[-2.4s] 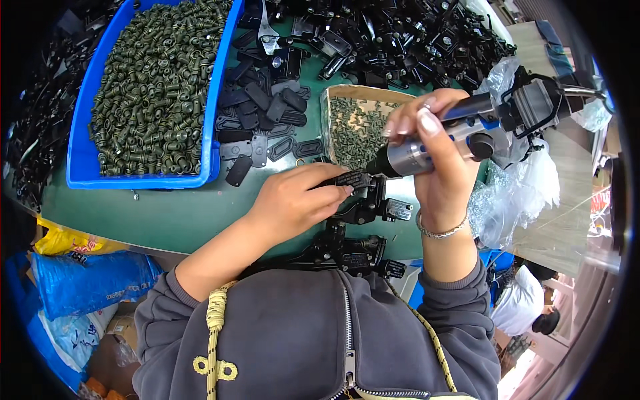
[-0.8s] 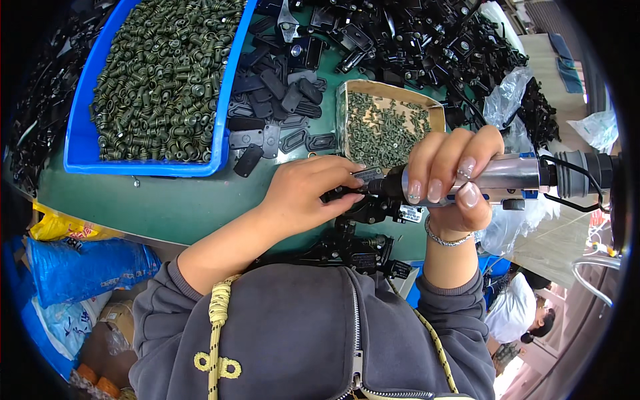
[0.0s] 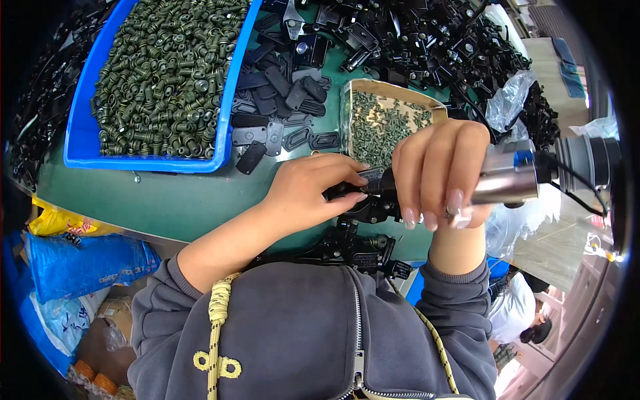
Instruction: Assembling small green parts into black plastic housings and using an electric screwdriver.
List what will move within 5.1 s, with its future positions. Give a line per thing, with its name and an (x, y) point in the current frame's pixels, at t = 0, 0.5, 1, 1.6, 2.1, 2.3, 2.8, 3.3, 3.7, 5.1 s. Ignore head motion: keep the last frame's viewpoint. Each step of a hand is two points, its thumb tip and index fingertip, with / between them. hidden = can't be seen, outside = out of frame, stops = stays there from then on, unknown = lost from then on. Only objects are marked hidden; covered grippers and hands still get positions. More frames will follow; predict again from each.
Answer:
silver power screwdriver: (495, 175) (489, 190) (486, 186) (495, 284) (482, 306) (476, 304) (474, 297) (464, 300) stops
left hand: (359, 198)/(356, 182) (360, 197)/(361, 174) (355, 197)/(358, 175) (340, 237)/(360, 216) (337, 260)/(348, 256) stops
right hand: (453, 251)/(459, 216) (440, 179)/(448, 166) (421, 161)/(430, 148) (487, 280)/(505, 254) (470, 303)/(489, 283) (463, 298)/(483, 278) (469, 289)/(487, 270) (467, 290)/(488, 274) (459, 308)/(482, 287) (473, 295)/(494, 280)

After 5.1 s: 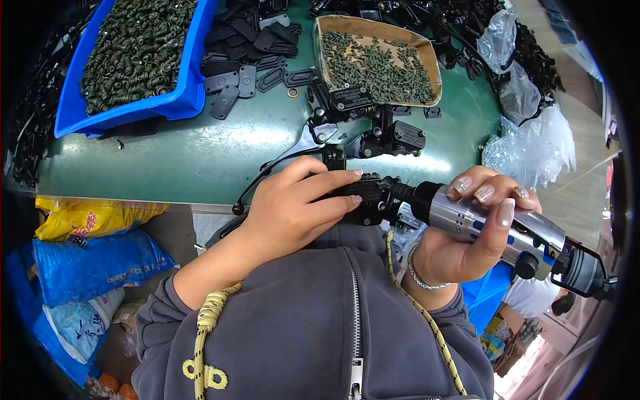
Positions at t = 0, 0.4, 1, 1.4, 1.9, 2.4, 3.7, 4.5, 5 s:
silver power screwdriver: (495, 228) (490, 229) (493, 223) (494, 220) (501, 194) (508, 234) (471, 282) (524, 209) (507, 183)
black brake lever assembly: hidden hidden (365, 192) (366, 192) (362, 187) (357, 185) (360, 188) (349, 179) (333, 171)
right hand: (506, 212)/(527, 193) (501, 219)/(522, 196) (498, 223)/(504, 204) (491, 228)/(492, 207) (488, 219)/(508, 179) (503, 245)/(522, 208) (416, 271)/(465, 253) (403, 255)/(440, 236) (381, 187)/(425, 165)

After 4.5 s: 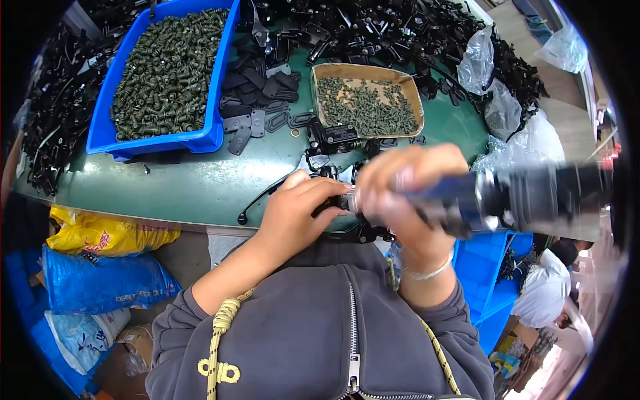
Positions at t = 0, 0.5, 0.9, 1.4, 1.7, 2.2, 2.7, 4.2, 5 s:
silver power screwdriver: (470, 200) (461, 186) (444, 202) (499, 235) (523, 178) (502, 138) (498, 138) (487, 152) (498, 144)
black brake lever assembly: (381, 165) (381, 165) (381, 165) (381, 165) (381, 165) (389, 168) (391, 167) (394, 171) (391, 173)
black brake lever assembly: (342, 202) (330, 197) (328, 202) (341, 201) (342, 202) (355, 202) stops
left hand: (337, 213)/(343, 193) (333, 206)/(334, 185) (335, 205)/(336, 184) (339, 208)/(341, 185) (337, 211)/(340, 189) (375, 174)/(379, 159) (373, 180)/(375, 171) (381, 185)/(382, 177) (378, 185)/(379, 170)
right hand: (379, 247)/(401, 227) (359, 199)/(389, 180) (379, 184)/(408, 166) (459, 234)/(490, 205) (522, 141)/(535, 126) (485, 114)/(489, 105) (473, 123)/(483, 113) (474, 135)/(476, 137) (499, 138)/(500, 123)

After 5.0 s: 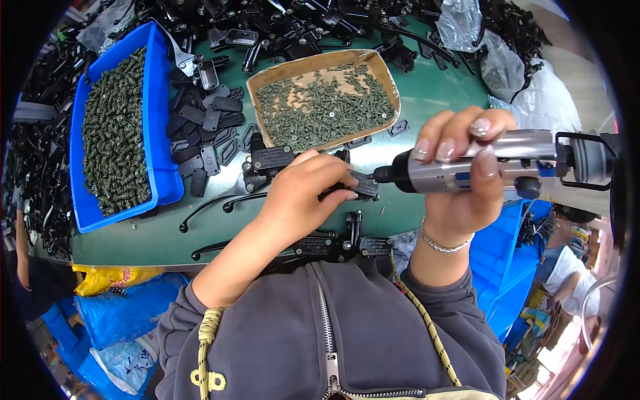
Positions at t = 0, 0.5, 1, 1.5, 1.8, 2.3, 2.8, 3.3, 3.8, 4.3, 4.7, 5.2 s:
silver power screwdriver: (485, 165) (458, 157) (449, 148) (440, 160) (440, 154) (448, 142) (505, 267) (492, 260) (485, 256) (472, 281) (476, 253) (469, 239)
black brake lever assembly: (360, 185) (345, 183) (344, 182) (346, 185) (348, 186) (353, 181) stops
left hand: (350, 196)/(348, 181) (350, 196)/(344, 177) (352, 198)/(345, 176) (353, 201)/(350, 172) (352, 198)/(352, 173) (351, 190)/(351, 166) (356, 253)/(369, 239) (362, 250)/(366, 238) (361, 251)/(368, 241) (360, 251)/(367, 243) (359, 252)/(366, 245) (359, 254)/(364, 248)
right hand: (487, 159)/(492, 125) (439, 159)/(445, 123) (431, 166)/(430, 130) (391, 149)/(405, 138) (376, 162)/(387, 131) (405, 118)/(419, 95) (507, 259)/(519, 228) (484, 251)/(493, 223) (477, 250)/(488, 222) (461, 267)/(476, 245) (474, 235)/(483, 221) (459, 236)/(469, 206)

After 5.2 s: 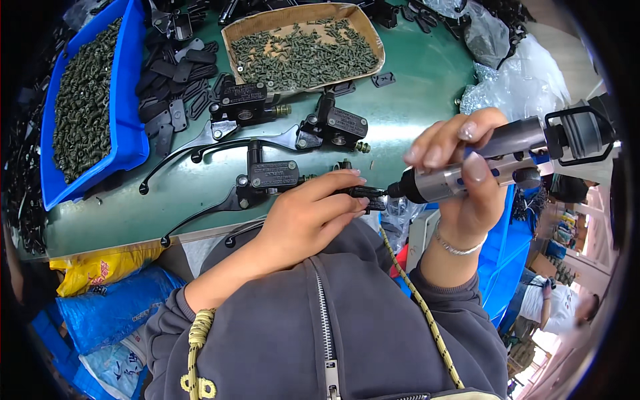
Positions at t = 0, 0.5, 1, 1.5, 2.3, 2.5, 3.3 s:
silver power screwdriver: (490, 160) (491, 220) (478, 207) (471, 213) (455, 208) (461, 215) (456, 227)
black brake lever assembly: (367, 198) (356, 201) (350, 201) (346, 206) (359, 200) (362, 199) (365, 203)
left hand: (350, 216)/(356, 208) (355, 212)/(355, 195) (352, 212)/(348, 199) (355, 216)/(352, 197) (358, 214)/(357, 183) (358, 212)/(358, 186) (358, 219)/(363, 189)
right hand: (480, 153)/(482, 122) (512, 228)/(514, 175) (494, 211)/(493, 162) (470, 255)/(484, 196) (438, 201)/(442, 156) (447, 206)/(448, 160) (429, 223)/(434, 197)

